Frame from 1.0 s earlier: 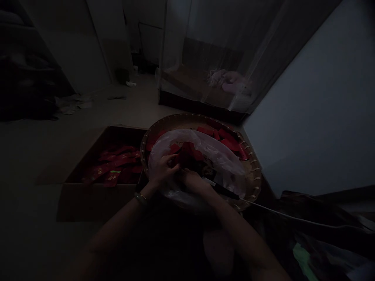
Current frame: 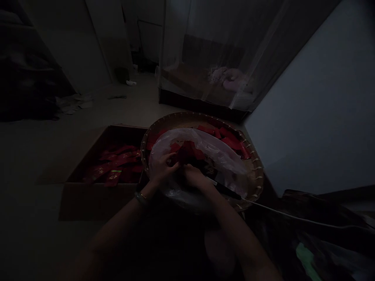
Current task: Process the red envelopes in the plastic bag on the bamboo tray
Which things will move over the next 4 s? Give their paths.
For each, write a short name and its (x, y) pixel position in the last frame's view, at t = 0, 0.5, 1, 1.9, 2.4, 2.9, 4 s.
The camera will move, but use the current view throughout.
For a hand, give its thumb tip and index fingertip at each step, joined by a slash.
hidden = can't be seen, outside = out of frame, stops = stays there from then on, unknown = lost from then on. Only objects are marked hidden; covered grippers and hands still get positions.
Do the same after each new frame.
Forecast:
red foil packet: (181, 158) (183, 161) (184, 164) (187, 163) (187, 164) (180, 160) hidden
left hand: (179, 162)/(176, 153) (180, 164)/(178, 155) (183, 167)/(182, 158) (184, 168)/(183, 159) (185, 169)/(185, 161) (177, 160)/(175, 152) unknown
right hand: (186, 179)/(179, 175) (192, 179)/(185, 170) (193, 179)/(187, 172) (201, 169)/(199, 161) (201, 167)/(200, 160) (192, 180)/(184, 169) (195, 177)/(191, 169)

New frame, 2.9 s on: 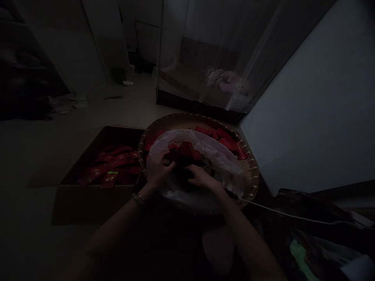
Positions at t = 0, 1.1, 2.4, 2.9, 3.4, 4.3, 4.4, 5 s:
red foil packet: (178, 160) hidden (186, 164) (188, 163) (185, 162) (186, 165) stops
right hand: (190, 180)/(182, 170) (192, 177)/(188, 170) (196, 167)/(195, 162) (199, 162)/(199, 156) (189, 162)/(189, 156) (189, 170)/(185, 166) (190, 172)/(185, 164) (190, 169)/(186, 165)

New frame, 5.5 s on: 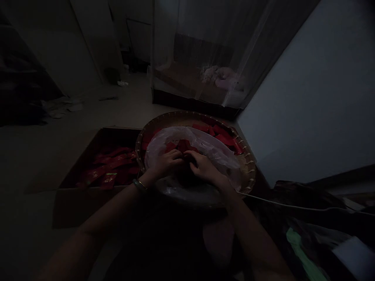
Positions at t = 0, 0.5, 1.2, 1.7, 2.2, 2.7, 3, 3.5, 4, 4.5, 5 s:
red foil packet: (186, 161) (187, 162) (191, 161) (195, 170) (193, 172) (193, 170) (189, 173) (190, 165) (190, 164) (196, 172) (196, 175)
black corded heat sealer: hidden hidden hidden hidden hidden hidden (225, 187) (208, 178) (210, 180) (212, 167) (211, 169)
left hand: (183, 164)/(184, 164) (184, 168)/(187, 166) (189, 175)/(191, 161) (187, 183)/(190, 177) (188, 184)/(196, 167) (191, 181)/(192, 175) (189, 186)/(191, 178) (188, 182)/(190, 174) (187, 181)/(190, 173) (195, 186)/(199, 178) (193, 186)/(197, 180)
right hand: (191, 165)/(182, 155) (190, 164)/(185, 160) (200, 165)/(199, 166) (195, 171)/(195, 169) (198, 163)/(198, 169) (196, 159)/(197, 157) (189, 159)/(192, 166) (205, 184)/(202, 172) (205, 187)/(206, 177) (205, 171)/(206, 162) (204, 169)/(203, 163)

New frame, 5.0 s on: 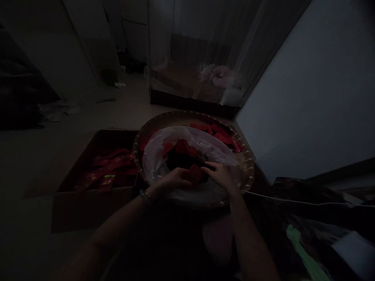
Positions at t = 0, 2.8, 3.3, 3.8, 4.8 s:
red foil packet: hidden hidden hidden (190, 151) (186, 159)
black corded heat sealer: (209, 168) (201, 170) stops
left hand: (192, 186)/(195, 180) (173, 154)/(172, 152) (175, 156)/(174, 154) (177, 157)/(174, 155) (180, 164)/(181, 156)

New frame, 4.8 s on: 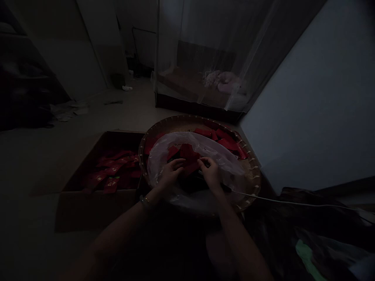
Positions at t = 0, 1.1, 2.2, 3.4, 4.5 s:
red foil packet: (191, 164) (191, 169) (182, 163) (187, 167) (183, 165)
left hand: (185, 169)/(186, 161) (191, 178)/(195, 163) (180, 167)/(181, 156) (180, 169)/(187, 158) (180, 167)/(183, 163)
right hand: (198, 160)/(199, 159) (194, 167)/(187, 168) unknown

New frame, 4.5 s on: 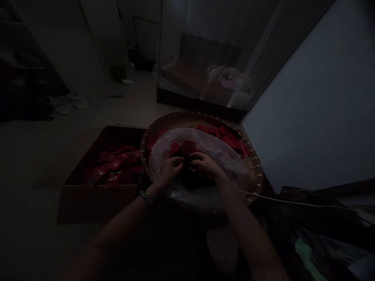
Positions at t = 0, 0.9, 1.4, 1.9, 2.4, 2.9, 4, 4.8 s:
red foil packet: (186, 162) (189, 162) (189, 162) (188, 161) (193, 161) (193, 164) (183, 159) (184, 163)
left hand: (182, 163)/(185, 160) (187, 166)/(191, 158) (187, 163)/(189, 156) (187, 160)/(187, 154) (190, 172)/(190, 156) (189, 174)/(191, 165) (186, 169)/(185, 157) (187, 172)/(188, 163)
right hand: (191, 163)/(189, 157) (193, 167)/(188, 165) (192, 163)/(188, 163) (191, 172)/(187, 166) (199, 159)/(198, 164) (200, 163)/(198, 161) (193, 172)/(188, 170) (198, 159)/(192, 156)

